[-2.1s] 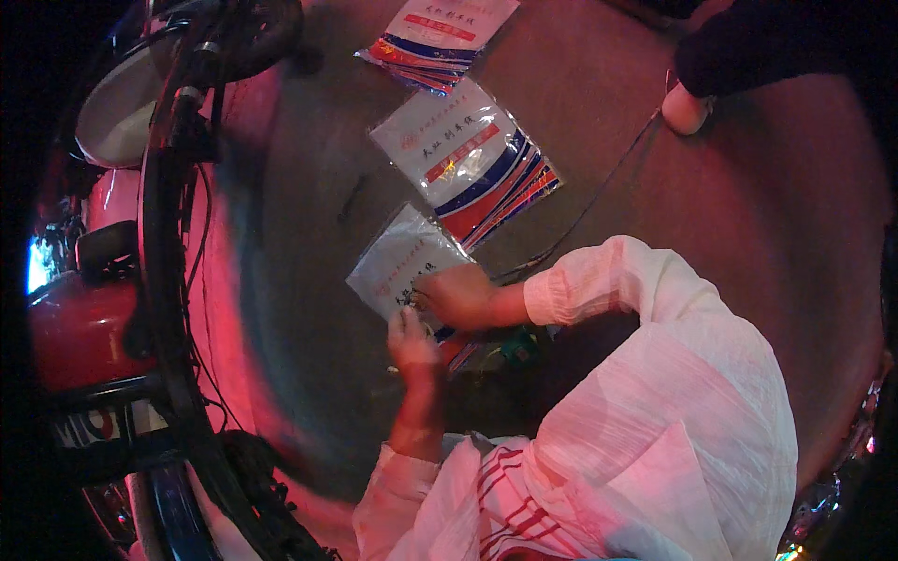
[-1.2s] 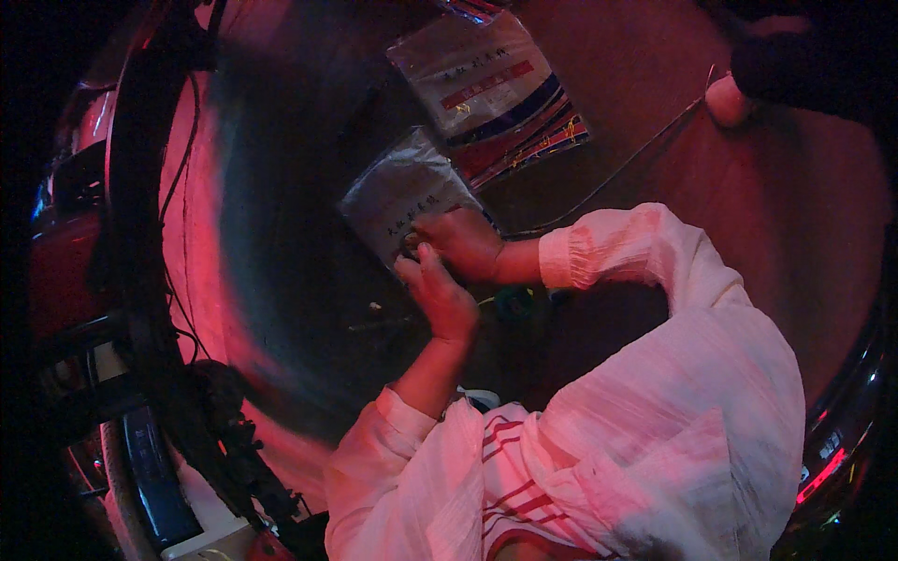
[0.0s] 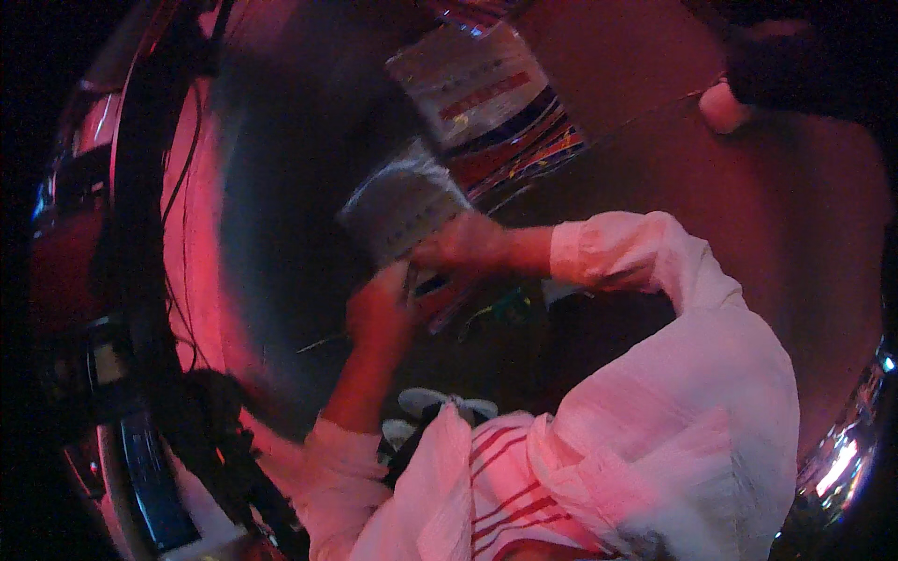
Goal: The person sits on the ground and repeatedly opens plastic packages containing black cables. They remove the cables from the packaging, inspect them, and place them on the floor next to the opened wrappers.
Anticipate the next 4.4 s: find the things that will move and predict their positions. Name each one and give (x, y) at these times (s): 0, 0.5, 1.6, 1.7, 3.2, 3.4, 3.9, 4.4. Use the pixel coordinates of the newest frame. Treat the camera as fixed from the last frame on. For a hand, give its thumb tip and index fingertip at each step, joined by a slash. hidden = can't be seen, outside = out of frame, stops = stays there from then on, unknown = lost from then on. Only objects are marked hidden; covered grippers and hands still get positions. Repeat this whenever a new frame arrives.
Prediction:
long black brake cable: (498, 208) (505, 245) (465, 187) (463, 184) (441, 237) (442, 231) (445, 273) (459, 296)
left hand: (411, 287)/(408, 270) (430, 328)/(429, 320) (344, 350)/(347, 348) (346, 348)/(349, 347) (297, 429)/(290, 427) (296, 428)/(289, 427) (457, 278)/(453, 253) (478, 274)/(474, 272)
right hand: (435, 276)/(419, 264) (458, 323)/(448, 314) (504, 177)/(486, 166) (505, 173)/(486, 163) (574, 142)/(564, 135) (573, 139)/(564, 133) (494, 254)/(477, 247) (505, 271)/(502, 260)

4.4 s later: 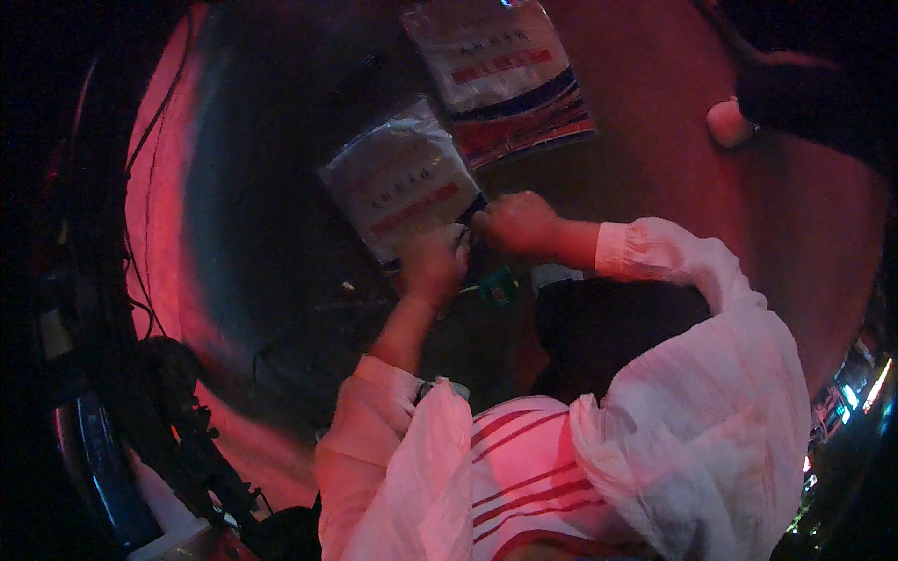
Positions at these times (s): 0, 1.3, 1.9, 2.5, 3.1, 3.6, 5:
long black brake cable: (442, 259) (425, 266) (408, 274) (393, 253) (394, 222) (417, 150) (525, 230)
left hand: (465, 238)/(459, 236) (453, 219)/(449, 228) (453, 226)/(449, 220) (454, 201)/(453, 191) (383, 240)/(383, 227) (323, 241)/(320, 226) (446, 354)/(451, 341)
right hand: (494, 237)/(492, 226) (462, 223)/(472, 218) (470, 216)/(463, 217) (488, 180)/(467, 182) (584, 92)/(568, 95) (690, 51)/(678, 49) (502, 324)/(494, 318)

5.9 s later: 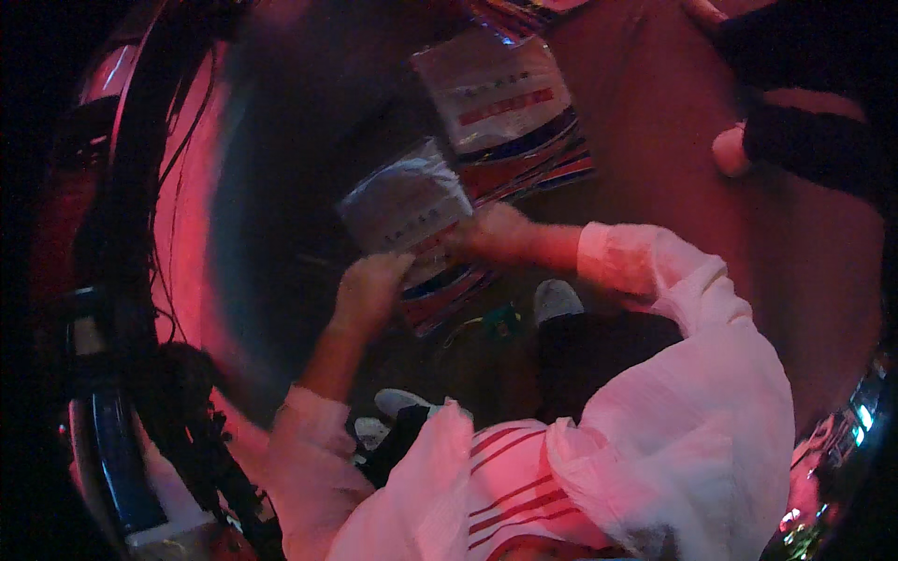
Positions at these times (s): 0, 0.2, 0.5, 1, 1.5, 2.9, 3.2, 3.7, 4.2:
long black brake cable: (505, 203) (493, 176) (496, 170) (458, 133) (457, 113) (499, 220) (510, 214) (516, 253) (530, 240)
left hand: (399, 283)/(408, 270) (386, 261)/(389, 253) (380, 256)/(383, 246) (327, 234)/(324, 233) (316, 220)/(311, 214) (414, 283)/(409, 274) (418, 291)/(415, 283) (395, 311)/(399, 304) (430, 309)/(431, 305)
right hand: (460, 263)/(459, 254) (462, 225)/(466, 221) (477, 211)/(476, 205) (576, 139)/(600, 127) (574, 144)/(579, 142) (452, 253)/(450, 246) (473, 242)/(465, 236) (497, 288)/(484, 286) (485, 282)/(474, 276)

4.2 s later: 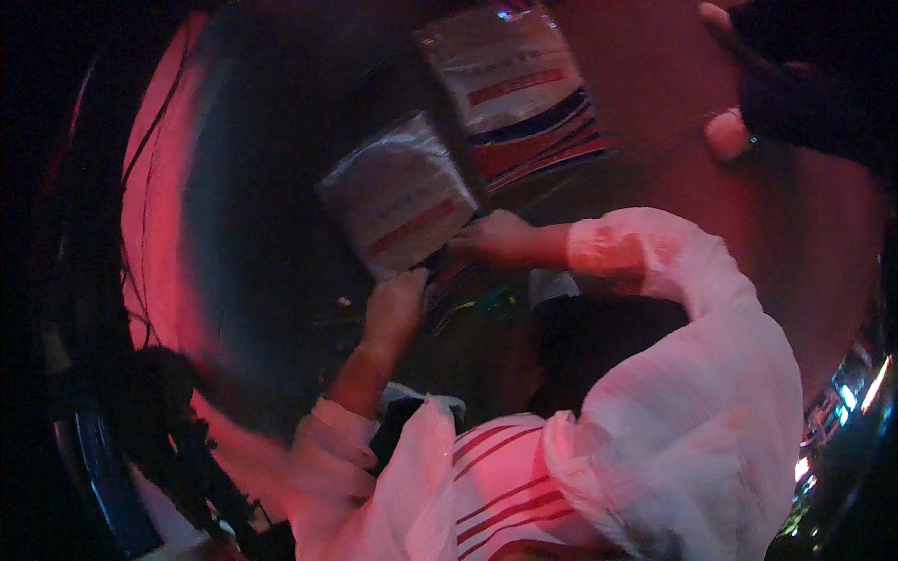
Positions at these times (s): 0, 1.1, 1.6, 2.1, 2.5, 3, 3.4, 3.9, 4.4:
long black brake cable: (519, 210) (529, 209) (519, 194) (535, 192) (527, 191) (508, 184) (526, 212) (513, 223) (498, 193)
left hand: (416, 286)/(416, 282) (432, 299)/(433, 293) (426, 269)/(421, 260) (422, 228)/(410, 213) (423, 222)/(416, 217) (418, 229)/(412, 225) (417, 211)/(409, 206) (404, 223)/(397, 218) (381, 243)/(374, 232)
right hand: (472, 256)/(460, 250) (454, 292)/(446, 280) (448, 261)/(435, 248) (445, 224)/(437, 208) (450, 215)/(439, 204) (449, 219)/(434, 213) (434, 207)/(431, 195) (424, 220)/(420, 208) (432, 223)/(426, 213)

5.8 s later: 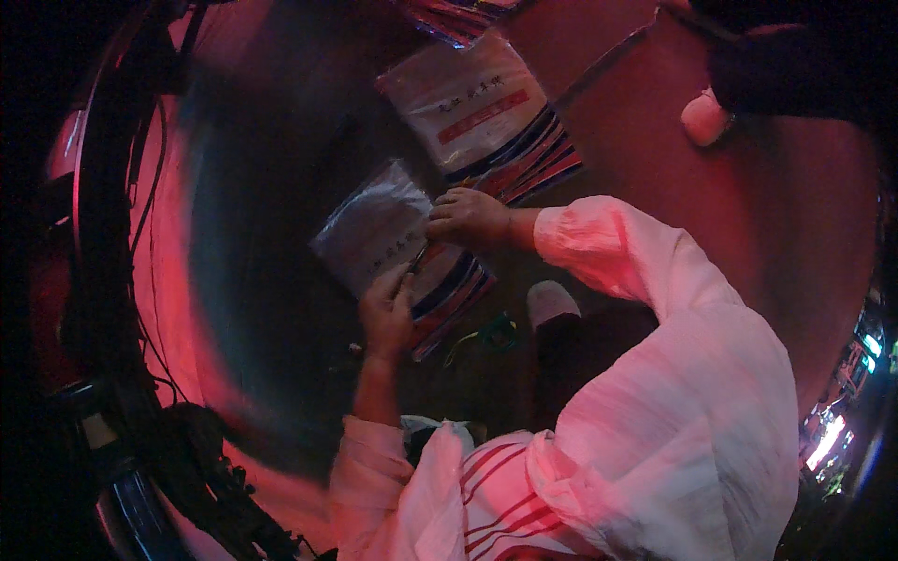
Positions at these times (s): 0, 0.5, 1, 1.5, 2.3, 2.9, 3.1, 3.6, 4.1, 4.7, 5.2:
long black brake cable: (470, 182) (460, 146) (456, 148) (436, 140) (431, 129) stops
stack of white, red and blue cable packages: (481, 121) (481, 121) (470, 126) (581, 180) (565, 200) (503, 234) (490, 228) (477, 241) (474, 240) (471, 235) (471, 232)
left hand: (404, 282)/(402, 269) (368, 267)/(363, 261) (355, 241)/(341, 244) (334, 230)/(321, 231) (478, 266)/(488, 261) (422, 285)/(419, 263) (394, 270)/(393, 258) (466, 316)/(472, 313) (449, 317)/(458, 312) (441, 319)/(448, 315) (440, 315)/(444, 308)
right hand: (440, 241)/(426, 236) (472, 185)/(469, 158) (544, 134)/(550, 127) (642, 200)/(637, 196) (631, 243)/(607, 229) (589, 247)/(578, 246) (576, 223)/(571, 225) (561, 226)/(556, 233) (560, 230)/(551, 231) (575, 194)/(572, 206) (573, 196)/(568, 204)

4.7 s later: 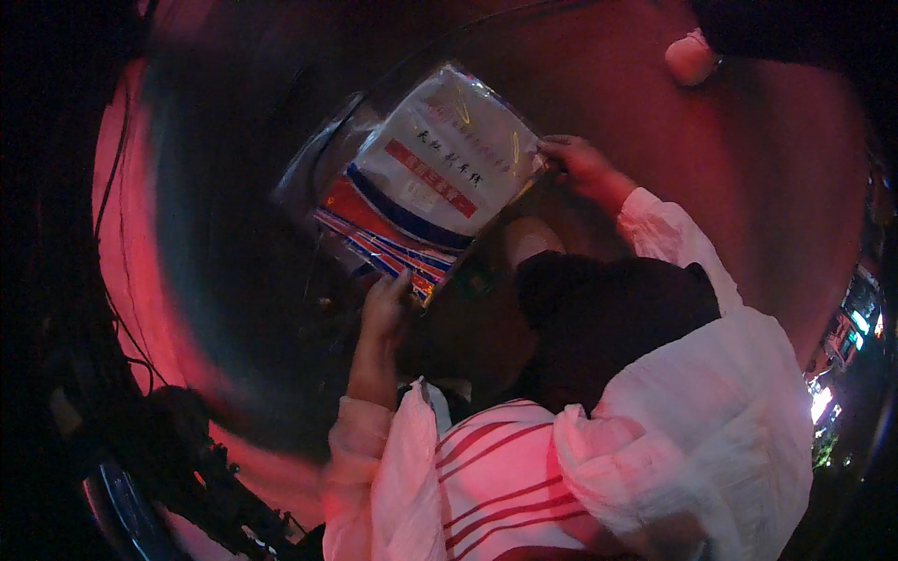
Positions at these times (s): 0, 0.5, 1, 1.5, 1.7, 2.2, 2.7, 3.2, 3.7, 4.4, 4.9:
stack of white, red and blue cable packages: (428, 182) (429, 181) (428, 181) (398, 173) (382, 183) (412, 217) (401, 289) (416, 293) (425, 265) (438, 274) (439, 282)
left hand: (405, 270)/(413, 266) (404, 266)/(409, 260) (390, 259)/(394, 254) (340, 216)/(310, 205) (341, 184)/(324, 146) (317, 164)/(321, 152) (404, 170)/(397, 165) (415, 200)/(422, 193) (435, 184)/(436, 181) (452, 188)/(449, 183) (450, 199)/(451, 197)
right hand: (541, 143)/(538, 155) (538, 145)/(534, 153) (524, 136)/(515, 140) (494, 151)/(502, 139) (488, 147)/(493, 132) (464, 105)/(470, 93) (437, 145)/(432, 144) (444, 178)/(444, 185) (453, 181)/(456, 182) (472, 185)/(468, 179) (469, 200)/(463, 188)

